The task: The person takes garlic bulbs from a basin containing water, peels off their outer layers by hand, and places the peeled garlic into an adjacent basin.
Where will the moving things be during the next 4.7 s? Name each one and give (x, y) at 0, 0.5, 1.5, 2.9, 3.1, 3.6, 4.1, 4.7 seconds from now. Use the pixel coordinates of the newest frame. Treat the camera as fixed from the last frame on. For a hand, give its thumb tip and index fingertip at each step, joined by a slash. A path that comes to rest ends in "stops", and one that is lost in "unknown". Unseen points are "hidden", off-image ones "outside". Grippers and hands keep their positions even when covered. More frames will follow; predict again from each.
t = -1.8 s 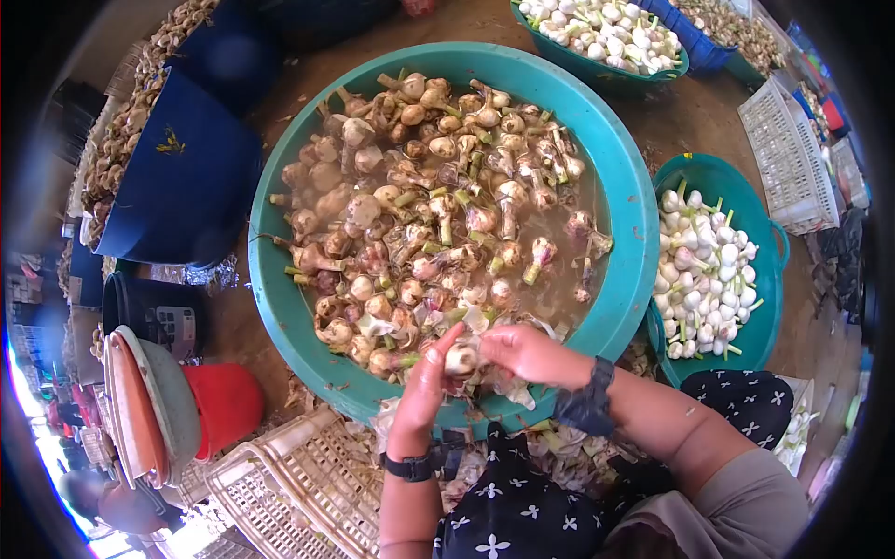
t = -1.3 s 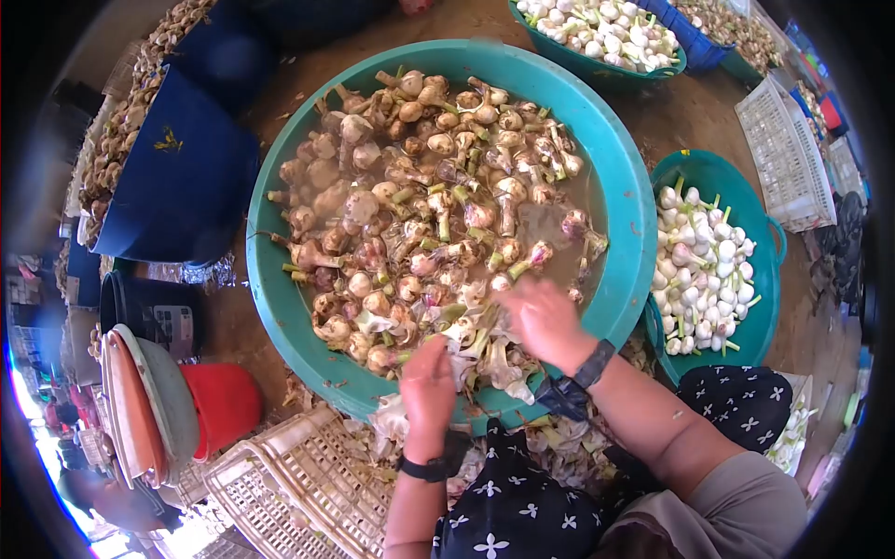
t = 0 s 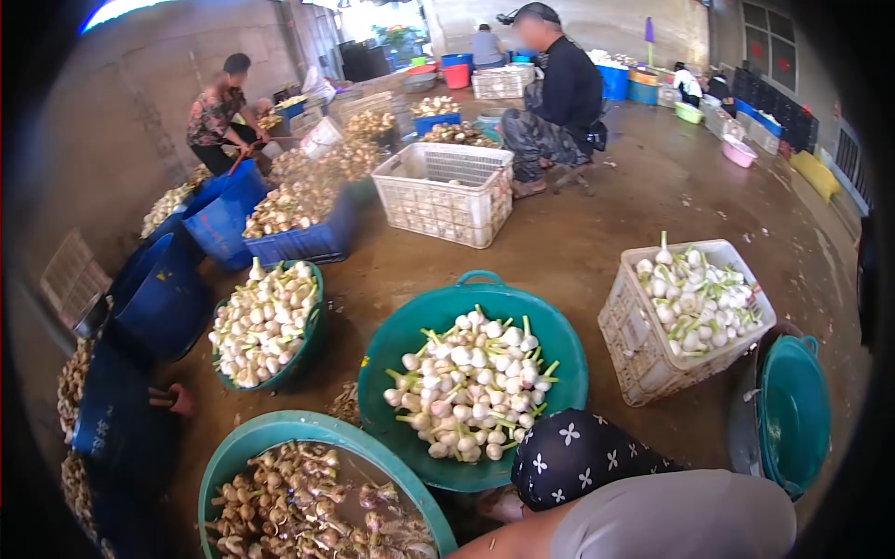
garlic bulb with green stem: (378, 515) (378, 515) (378, 515) outside outside outside outside hidden
purple-skinned garlic bulb: (371, 496) (371, 496) (371, 496) (371, 496) (371, 496) (371, 496) (371, 496) outside

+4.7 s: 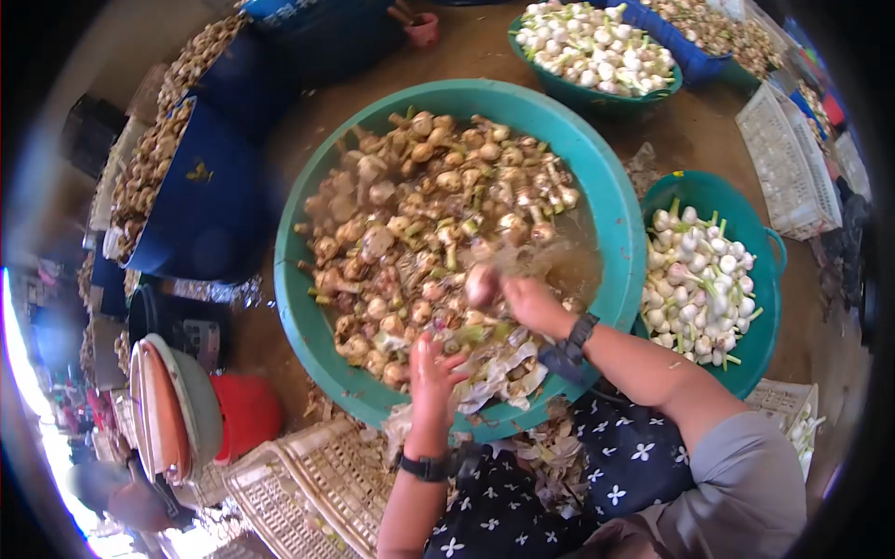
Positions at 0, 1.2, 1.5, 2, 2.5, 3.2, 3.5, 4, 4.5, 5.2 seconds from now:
purple-skinned garlic bulb: (482, 286) (454, 386) (453, 378) (430, 350) (373, 392) hidden hidden hidden hidden hidden
pinkish garlic bulb with green stem: hidden hidden hidden hidden hidden (445, 351) (446, 366) (464, 352) (454, 353) (442, 361)
left hand: (422, 340)/(439, 334) (467, 387)/(407, 334) (469, 386)/(397, 336) (420, 357)/(415, 341) (347, 390)/(358, 375) (433, 334)/(449, 342) (430, 349)/(443, 349) (461, 366)/(459, 341) (451, 368)/(437, 342) (414, 354)/(412, 364)
right hand: (505, 279)/(507, 292) (474, 317)/(474, 321) (467, 365)/(463, 355) (473, 334)/(456, 342) (504, 384)/(487, 366) (465, 345)/(479, 350) (454, 362)/(468, 366) (466, 332)/(464, 345) (475, 338)/(462, 342) (453, 358)/(448, 342)

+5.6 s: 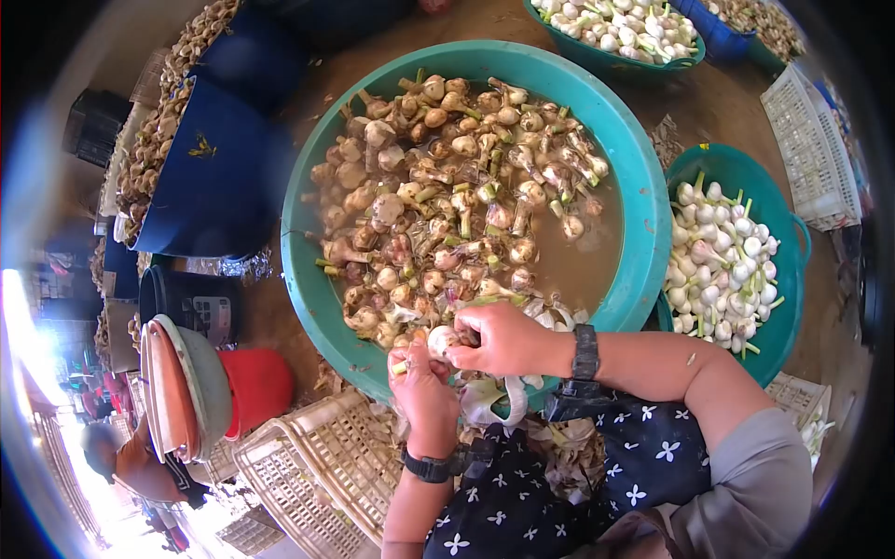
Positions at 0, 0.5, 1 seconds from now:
right hand: (460, 349)/(468, 334) (464, 343)/(472, 342) (477, 342)/(483, 337)

